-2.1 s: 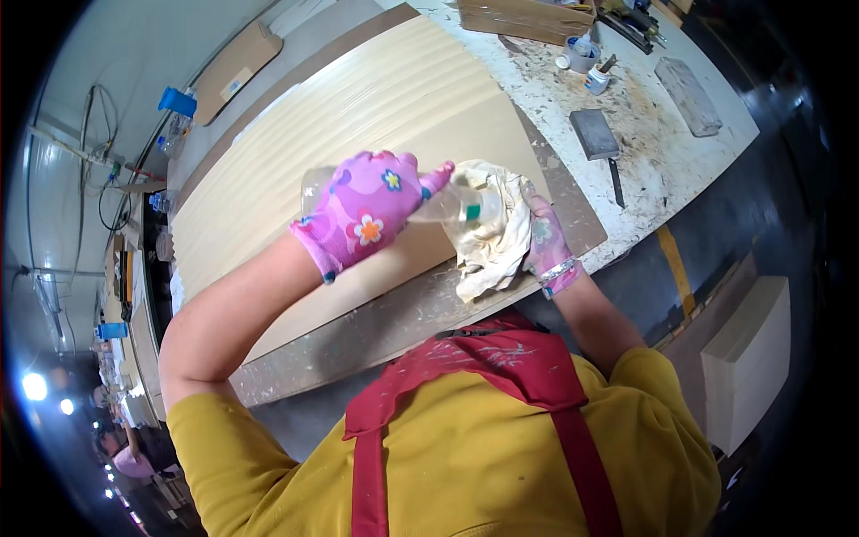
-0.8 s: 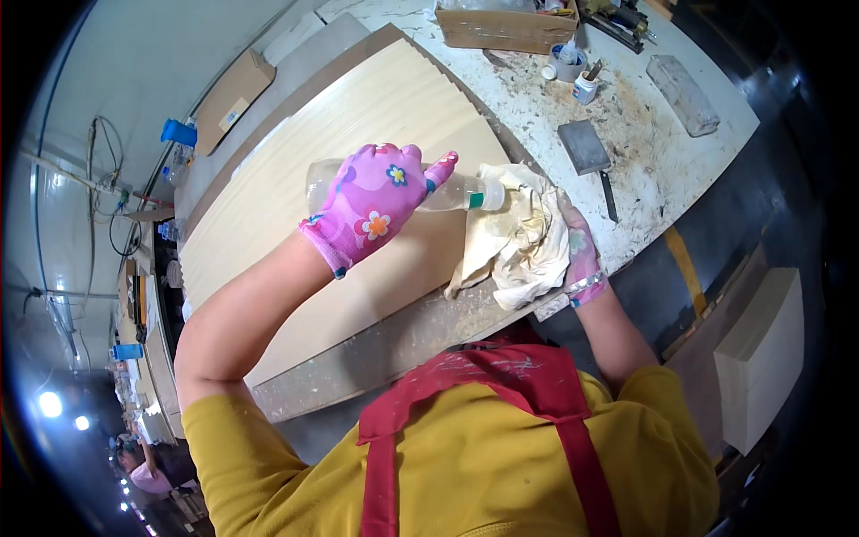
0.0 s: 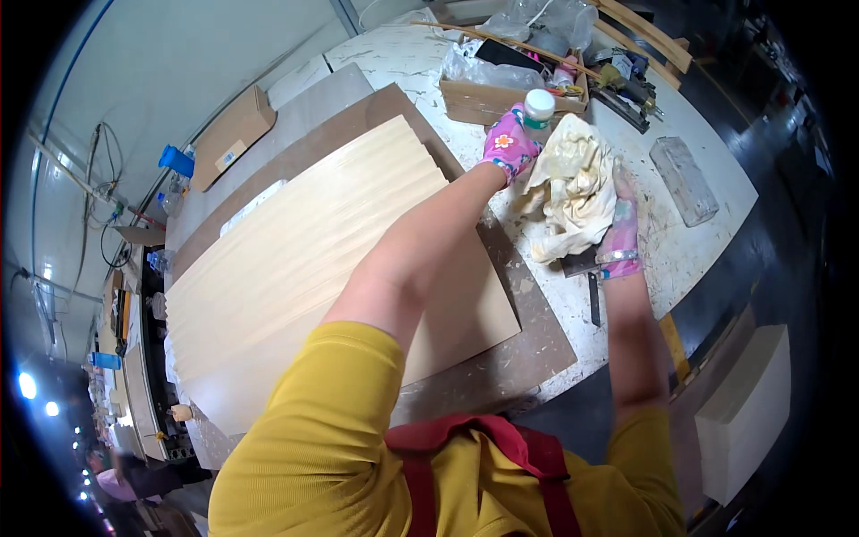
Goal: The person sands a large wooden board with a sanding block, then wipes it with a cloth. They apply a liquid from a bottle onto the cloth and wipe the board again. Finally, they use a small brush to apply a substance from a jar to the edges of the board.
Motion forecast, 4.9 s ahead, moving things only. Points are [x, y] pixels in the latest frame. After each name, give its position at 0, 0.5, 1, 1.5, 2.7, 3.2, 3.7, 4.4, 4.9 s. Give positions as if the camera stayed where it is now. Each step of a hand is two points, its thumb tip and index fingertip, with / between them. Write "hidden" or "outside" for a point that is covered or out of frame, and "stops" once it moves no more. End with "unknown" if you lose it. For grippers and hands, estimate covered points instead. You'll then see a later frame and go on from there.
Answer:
stained cream cloth: [570, 187] [551, 231] [545, 279] [319, 299] [350, 295] [400, 264] [417, 257] [370, 242] [248, 339]
left hand: [542, 144]/[528, 110] [530, 132]/[511, 103] [503, 248]/[513, 246] [311, 385]/[306, 361] [302, 393]/[300, 370] [303, 396]/[297, 375] [288, 395]/[276, 371] [235, 386]/[227, 381] [239, 381]/[237, 375]
right hand: [614, 164]/[585, 153] [599, 217]/[571, 201] [586, 260]/[563, 241] [314, 343]/[298, 311] [340, 329]/[327, 292] [404, 297]/[391, 261] [414, 289]/[405, 245] [373, 282]/[361, 242] [259, 360]/[241, 347]

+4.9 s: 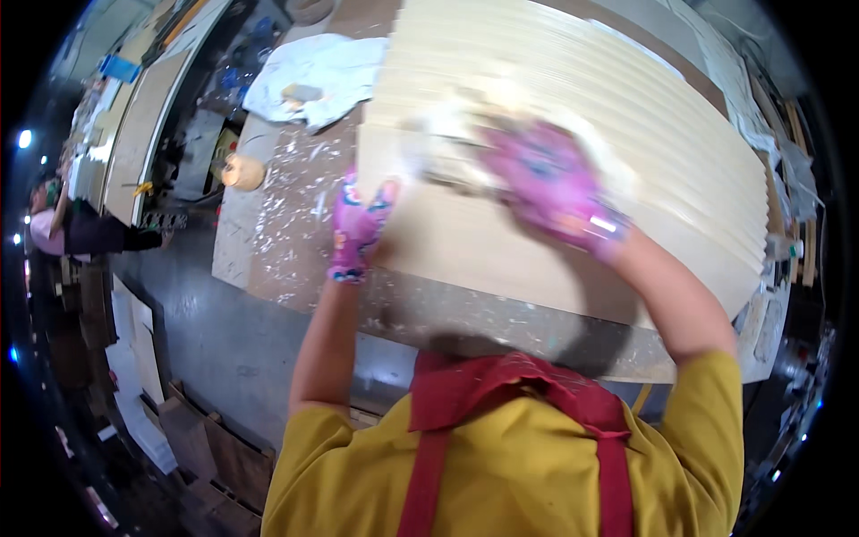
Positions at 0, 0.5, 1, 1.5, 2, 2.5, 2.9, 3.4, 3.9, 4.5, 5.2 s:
stained cream cloth: [507, 148] [432, 132] [577, 176] [759, 264] [753, 223] [723, 169] [766, 214] [757, 174] [762, 183] [776, 188] [583, 73]
left hand: [389, 182]/[377, 168] [344, 177]/[343, 174] [340, 173]/[345, 165] [332, 176]/[325, 163] [320, 182]/[316, 172] [331, 182]/[329, 179] [315, 186]/[315, 178] [300, 176]/[310, 170] [319, 187]/[312, 174] [318, 188]/[313, 176] [313, 179]/[310, 172]
right hand: [499, 188]/[479, 146] [403, 181]/[387, 142] [560, 217]/[565, 167] [747, 254]/[755, 249] [736, 205]/[743, 196] [707, 165]/[718, 144] [745, 188]/[748, 179] [741, 151]/[745, 148] [749, 152]/[749, 151] [775, 177]/[767, 167] [560, 116]/[566, 74]

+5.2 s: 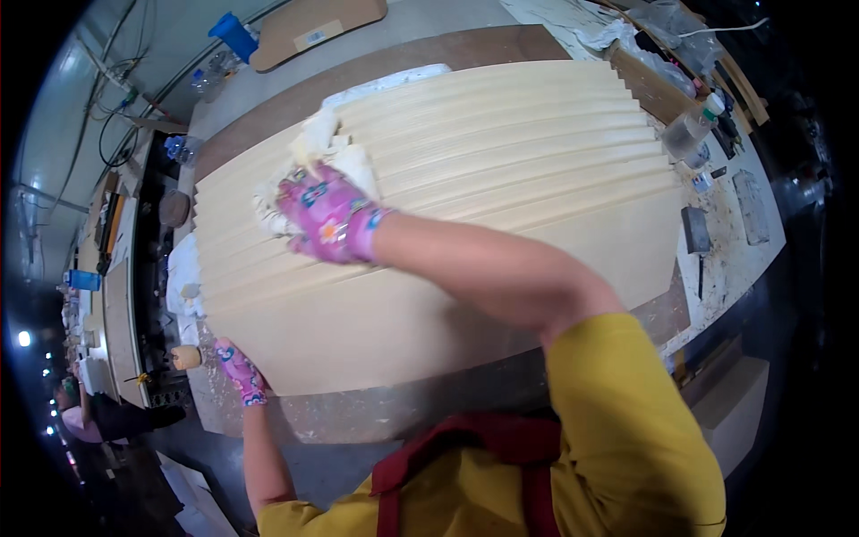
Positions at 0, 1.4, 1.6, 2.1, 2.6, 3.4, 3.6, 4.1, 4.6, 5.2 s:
stained cream cloth: [314, 175] [224, 179] [360, 107] [224, 179] [216, 194] [289, 216] [244, 231] [360, 213] [256, 239] [235, 221]
left hand: [231, 341]/[232, 335] [250, 330]/[246, 316] [255, 334]/[243, 319] [263, 333]/[245, 319] [260, 329]/[249, 314] [259, 329]/[246, 310] [258, 326]/[246, 310] [248, 327]/[242, 310] [249, 327]/[246, 314] [258, 323]/[248, 305]
right hand: [311, 229]/[304, 186] [219, 196]/[206, 187] [344, 111]/[345, 101] [230, 186]/[215, 180] [210, 205]/[191, 202] [284, 234]/[256, 235] [245, 255]/[219, 254] [363, 239]/[325, 231] [251, 251]/[246, 241] [216, 243]/[200, 234]

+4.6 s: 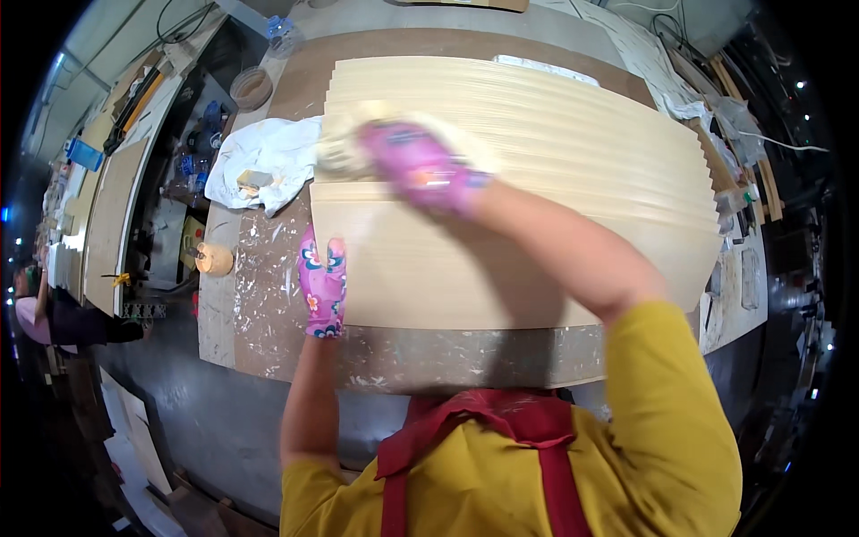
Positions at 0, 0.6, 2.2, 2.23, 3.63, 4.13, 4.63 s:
stained cream cloth: [383, 145] [354, 116] [699, 167] [685, 173] [730, 275] stops
small white jar: hidden hidden [753, 259] [753, 259] [737, 254] [767, 270] [721, 308]
small dark flat applicator brush: hidden hidden [763, 256] [763, 256] [745, 252] [777, 269] [740, 295]
left hand: [336, 240]/[326, 225] [353, 237]/[338, 215] [316, 239]/[297, 218] [314, 238]/[289, 215] [555, 236]/[554, 196] [690, 293]/[693, 249] [682, 314]/[677, 272]
right hand: [396, 152]/[386, 140] [340, 129]/[322, 111] [644, 156]/[636, 141] [639, 160]/[630, 143] [716, 245]/[718, 241] [736, 263]/[736, 252] [712, 292]/[706, 273]

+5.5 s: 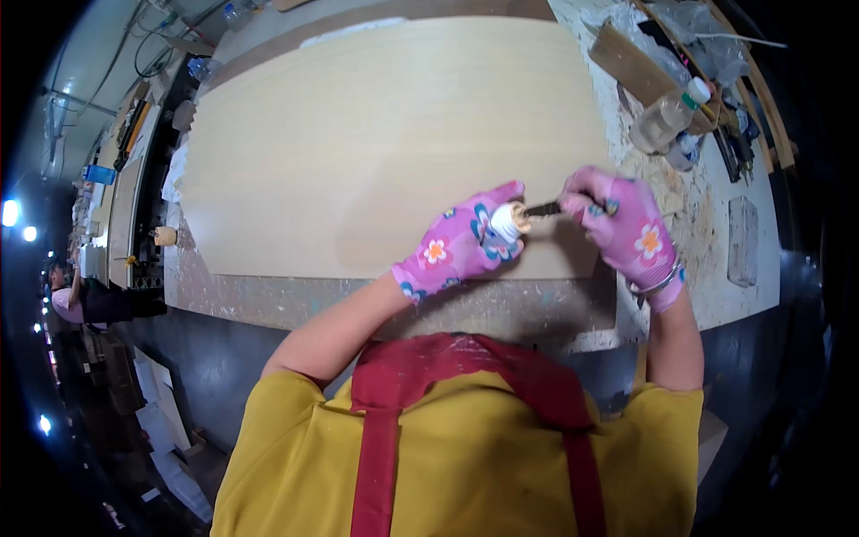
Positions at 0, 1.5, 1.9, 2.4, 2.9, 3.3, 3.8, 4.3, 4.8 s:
small white jar: [505, 224] [514, 183] [497, 172] [497, 175] [498, 177] [502, 178] [483, 182] [452, 192] [459, 191]
small dark flat applicator brush: [544, 209] [580, 105] [558, 89] [546, 82] [540, 82] [564, 79] [639, 75] [608, 68] [614, 70]
left hand: [516, 247]/[516, 187] [527, 225]/[524, 164] [515, 221]/[510, 158] [516, 224]/[510, 162] [515, 225]/[510, 162] [516, 227]/[509, 163] [495, 230]/[493, 162] [473, 232]/[455, 172] [478, 227]/[459, 170]
right hand: [571, 201]/[574, 200] [617, 128]/[602, 119] [594, 106]/[581, 99] [579, 98]/[565, 96] [571, 99]/[556, 95] [593, 99]/[582, 93] [662, 112]/[657, 104] [624, 93]/[622, 87] [626, 95]/[625, 87]

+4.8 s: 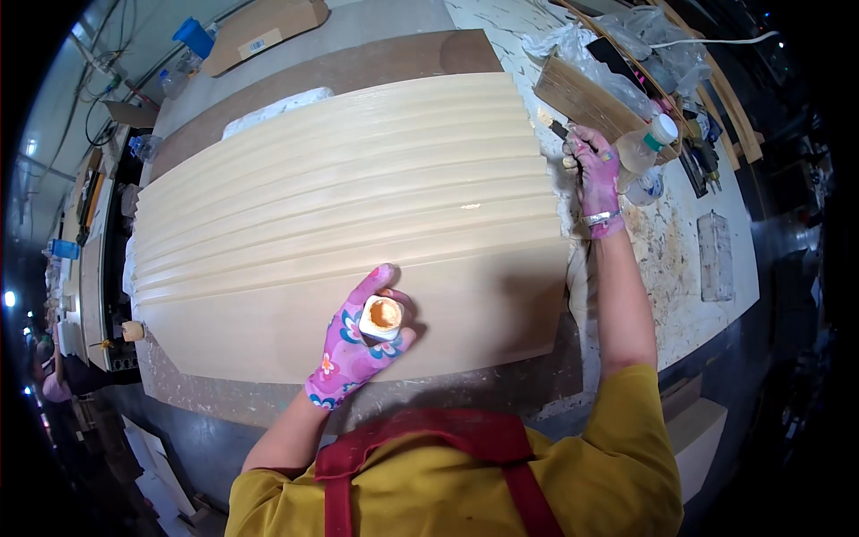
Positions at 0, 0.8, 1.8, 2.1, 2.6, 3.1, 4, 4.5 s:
small white jar: [381, 318] [371, 320] [311, 327] [311, 328] [309, 329] [304, 323] [300, 320] [299, 318]
small dark flat applicator brush: [556, 126] [562, 88] [539, 92] [543, 91] [537, 79] [574, 100] [553, 161] [581, 194]
left hand: [413, 336]/[387, 272] [380, 340]/[375, 282] [342, 336]/[307, 279] [344, 339]/[310, 283] [343, 339]/[309, 283] [338, 335]/[302, 276] [333, 327]/[297, 276] [332, 327]/[297, 275]
right hand: [573, 133]/[571, 124] [587, 102]/[584, 89] [556, 98]/[552, 94] [559, 99]/[556, 92] [552, 85]/[551, 79] [589, 114]/[583, 107] [574, 165]/[569, 157] [598, 199]/[592, 191]

